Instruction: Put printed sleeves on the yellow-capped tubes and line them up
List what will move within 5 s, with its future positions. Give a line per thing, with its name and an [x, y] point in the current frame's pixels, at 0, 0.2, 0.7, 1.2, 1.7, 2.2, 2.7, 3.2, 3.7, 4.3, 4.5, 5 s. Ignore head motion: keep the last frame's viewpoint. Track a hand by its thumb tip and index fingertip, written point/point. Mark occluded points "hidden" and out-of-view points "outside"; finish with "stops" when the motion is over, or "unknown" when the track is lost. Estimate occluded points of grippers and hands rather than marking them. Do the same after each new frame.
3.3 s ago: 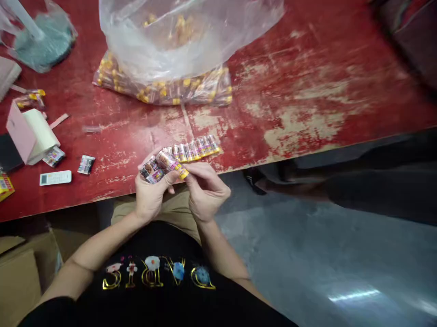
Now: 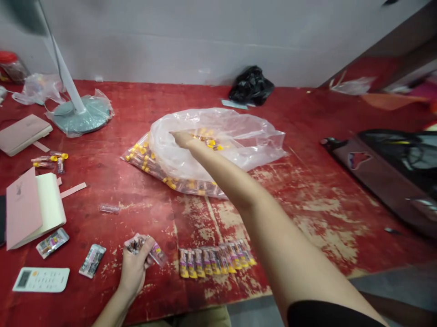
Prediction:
bunch of printed sleeves: [138, 244] [139, 252] [236, 326] outside outside outside outside outside outside outside outside outside
yellow-capped tube: hidden [203, 133] [302, 263] [291, 305] outside outside outside outside outside outside outside outside
left hand: [154, 239]/[150, 244] [161, 248]/[154, 246] outside/[243, 304] outside outside outside outside outside outside outside outside outside

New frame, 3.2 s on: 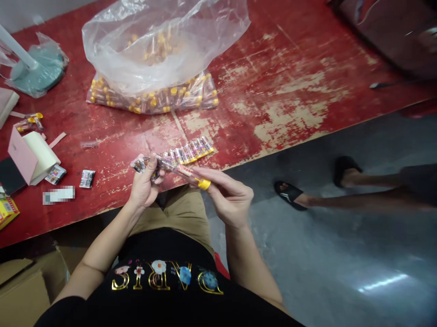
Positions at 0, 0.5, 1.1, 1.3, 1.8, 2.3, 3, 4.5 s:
bunch of printed sleeves: [140, 163] [142, 162] [144, 162] [144, 163] [147, 165] [140, 164] [150, 170] [157, 175]
yellow-capped tube: [193, 177] [211, 180] [201, 185] [202, 185] [196, 183] [194, 179] [180, 180] [177, 171]
left hand: [158, 156]/[156, 164] [161, 154]/[158, 165] [162, 155]/[161, 165] [160, 154]/[160, 161] [170, 161]/[166, 163] [153, 154]/[152, 159] [167, 162]/[164, 168] [179, 172]/[172, 172]
right hand: [203, 183]/[200, 174] [218, 183]/[215, 174] [212, 193]/[206, 185] [214, 191]/[210, 183] [208, 189]/[204, 181] [205, 186]/[205, 177] [194, 190]/[193, 181] [192, 177]/[191, 171]

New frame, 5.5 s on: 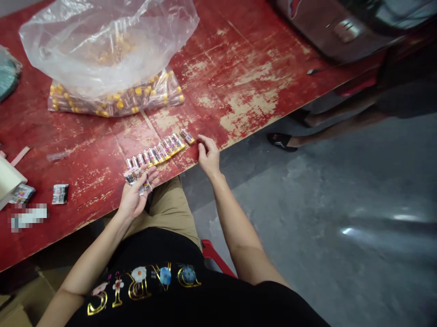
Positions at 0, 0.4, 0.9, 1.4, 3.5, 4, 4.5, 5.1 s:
bunch of printed sleeves: [135, 178] [129, 179] [131, 180] [134, 178] [70, 154] [79, 164] [70, 145] [96, 163]
yellow-capped tube: hidden hidden hidden hidden hidden hidden [80, 28] [154, 142]
left hand: [147, 174]/[146, 166] [140, 176]/[139, 169] [141, 175]/[141, 168] [143, 172]/[145, 166] [74, 142]/[78, 146] [84, 151]/[86, 157] [77, 133]/[79, 139] [109, 151]/[109, 149]
right hand: [200, 143]/[196, 137] [184, 138]/[183, 128] [183, 138]/[181, 133] [188, 135]/[186, 128] [96, 50]/[94, 54] unknown

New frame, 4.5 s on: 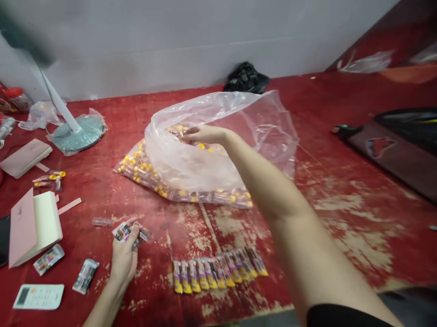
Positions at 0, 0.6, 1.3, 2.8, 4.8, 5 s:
bunch of printed sleeves: [125, 232] [161, 322] outside outside [132, 249] [165, 242]
yellow-capped tube: [179, 134] outside outside [284, 264] [262, 265] [262, 265]
left hand: [139, 227]/[133, 222] outside/[176, 289] outside outside/[194, 300] [141, 243]/[138, 251] [174, 234]/[177, 232]
right hand: [184, 142]/[184, 138] outside outside [312, 288]/[301, 276] unknown

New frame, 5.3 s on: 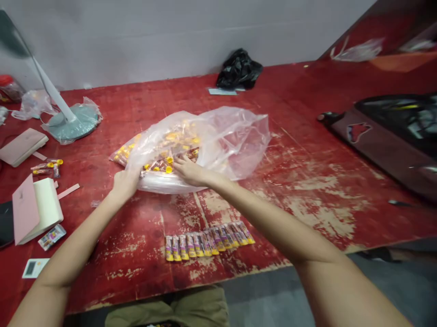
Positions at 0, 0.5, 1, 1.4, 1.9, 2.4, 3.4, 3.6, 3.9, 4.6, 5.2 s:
bunch of printed sleeves: [146, 210] [123, 209] [133, 246] [171, 296] [169, 297] [177, 308] [177, 312] [181, 321] outside outside [164, 304]
yellow-capped tube: hidden [152, 162] [205, 189] [229, 298] [253, 313] outside [214, 319] [214, 320] [214, 323] [210, 320] [271, 252]
left hand: [140, 174]/[145, 171] [136, 204]/[133, 206] [152, 246]/[143, 249] [199, 300]/[183, 302] [197, 292]/[179, 284] [206, 306]/[188, 296] [214, 326]/[190, 273] outside/[193, 276] outside/[194, 282] outside/[192, 283] [183, 300]/[177, 272]
right hand: [172, 170]/[170, 169] [153, 167]/[151, 165] [204, 205]/[199, 190] [205, 302]/[202, 287] outside/[237, 284] outside outside outside outside outside [279, 264]/[277, 255]

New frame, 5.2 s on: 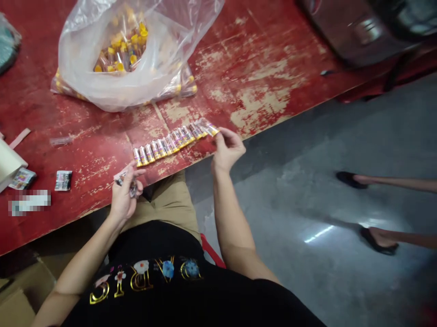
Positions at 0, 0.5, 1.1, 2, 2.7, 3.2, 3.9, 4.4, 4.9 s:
bunch of printed sleeves: [126, 180] [119, 185] [127, 184] [121, 183] [83, 177] [71, 178] [73, 166] [101, 155] [128, 160]
yellow-capped tube: hidden hidden hidden hidden hidden hidden [107, 56] [161, 155] [178, 170]
left hand: [136, 168]/[135, 162] [126, 173]/[125, 171] [134, 177]/[132, 170] [137, 176]/[132, 172] [94, 166]/[95, 166] [82, 165]/[85, 167] [83, 155]/[86, 155] [116, 143]/[113, 142] [151, 152]/[139, 145]
right hand: [215, 134]/[215, 130] [215, 132]/[212, 129] [217, 137]/[219, 126] [149, 177]/[152, 175] [94, 69]/[100, 66] unknown

